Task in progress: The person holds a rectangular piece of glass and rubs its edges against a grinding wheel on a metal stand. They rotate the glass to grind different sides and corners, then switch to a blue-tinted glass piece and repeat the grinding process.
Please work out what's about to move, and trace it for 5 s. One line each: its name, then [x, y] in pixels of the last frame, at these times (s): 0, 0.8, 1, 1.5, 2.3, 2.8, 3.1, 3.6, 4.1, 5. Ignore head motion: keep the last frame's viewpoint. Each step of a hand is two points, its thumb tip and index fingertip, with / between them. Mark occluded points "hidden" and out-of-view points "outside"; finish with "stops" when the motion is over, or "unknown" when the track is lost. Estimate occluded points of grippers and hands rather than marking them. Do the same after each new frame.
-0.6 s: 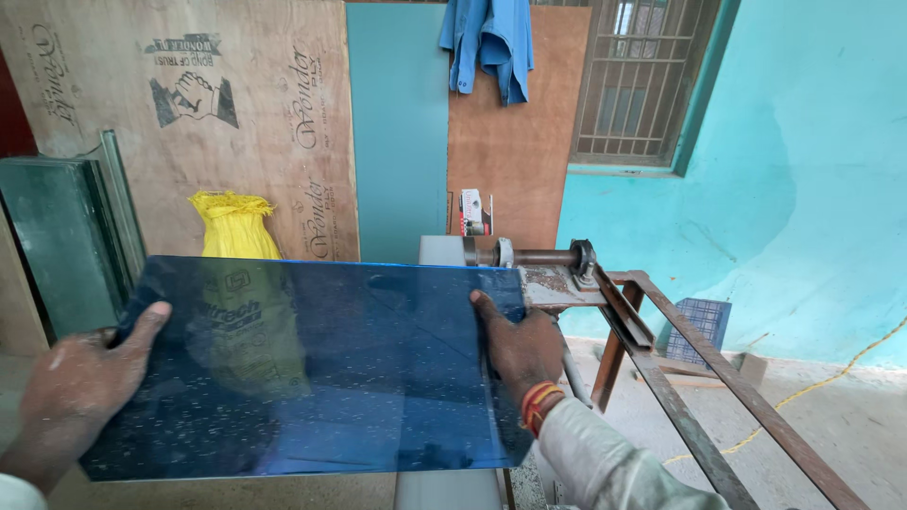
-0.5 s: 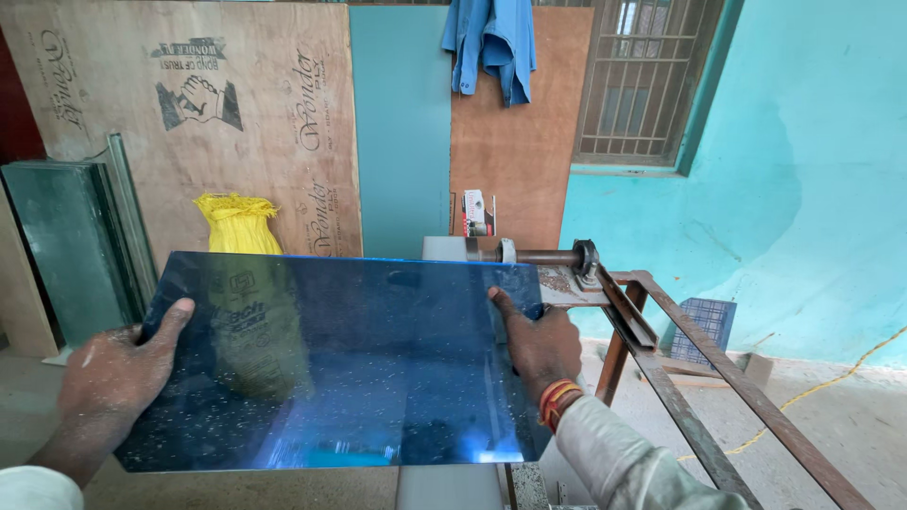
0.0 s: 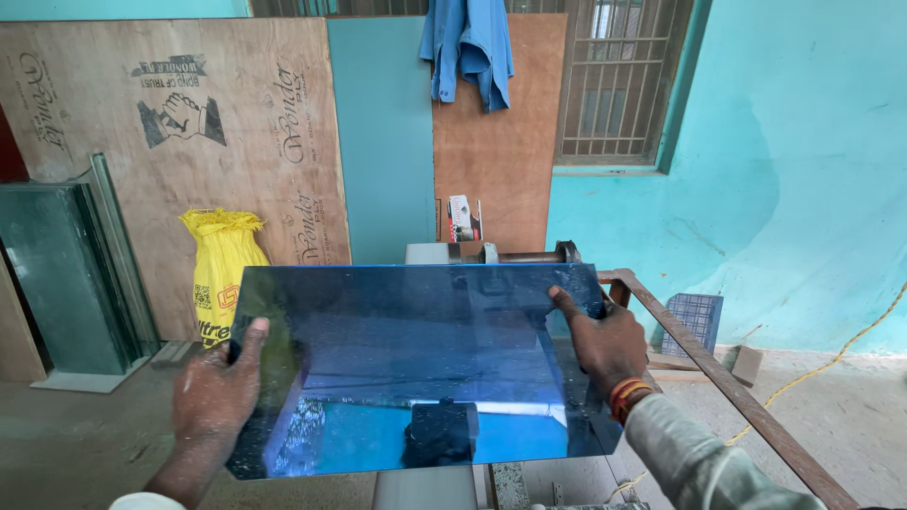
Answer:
blue-tinted glass pane with clipped corners: [421, 366] [544, 357] [538, 347] [434, 345] [249, 394] [442, 399] [544, 373] [537, 218] [434, 140] [446, 283]
left hand: [262, 324]/[237, 358] [385, 317]/[355, 336] [374, 312]/[368, 338] [246, 334]/[260, 362] [25, 367]/[6, 406] [271, 369]/[246, 391] [369, 348]/[344, 372] [323, 310]/[324, 334] [239, 367]/[293, 367] [320, 348]/[330, 365]
right hand: [555, 292]/[576, 326] [668, 287]/[699, 336] [672, 273]/[701, 325] [590, 265]/[601, 298] [426, 301]/[450, 321] [558, 316]/[596, 354] [661, 301]/[700, 346] [838, 72]/[763, 103] [526, 260]/[502, 278] [495, 277]/[501, 298]

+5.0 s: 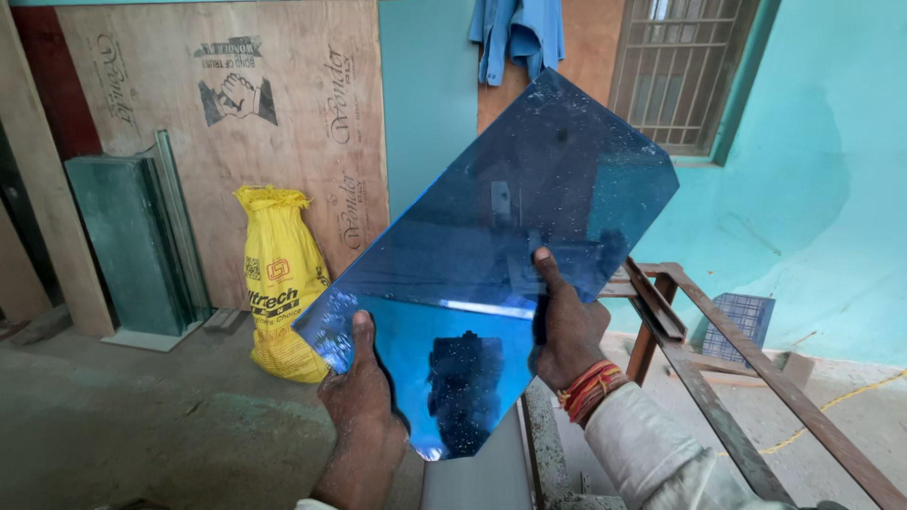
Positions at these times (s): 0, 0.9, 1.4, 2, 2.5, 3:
blue-tinted glass pane with clipped corners: [489, 262] [486, 300] [486, 327] [493, 311] [498, 266] [517, 237]
left hand: [364, 317]/[371, 336] [375, 325]/[377, 354] [381, 342]/[386, 370] [380, 324]/[377, 351] [368, 312]/[373, 321] [370, 304]/[375, 303]
right hand: [539, 258]/[543, 281] [544, 279]/[541, 298] [547, 303]/[549, 325] [552, 288]/[549, 314] [554, 270]/[559, 310] [564, 261]/[563, 271]

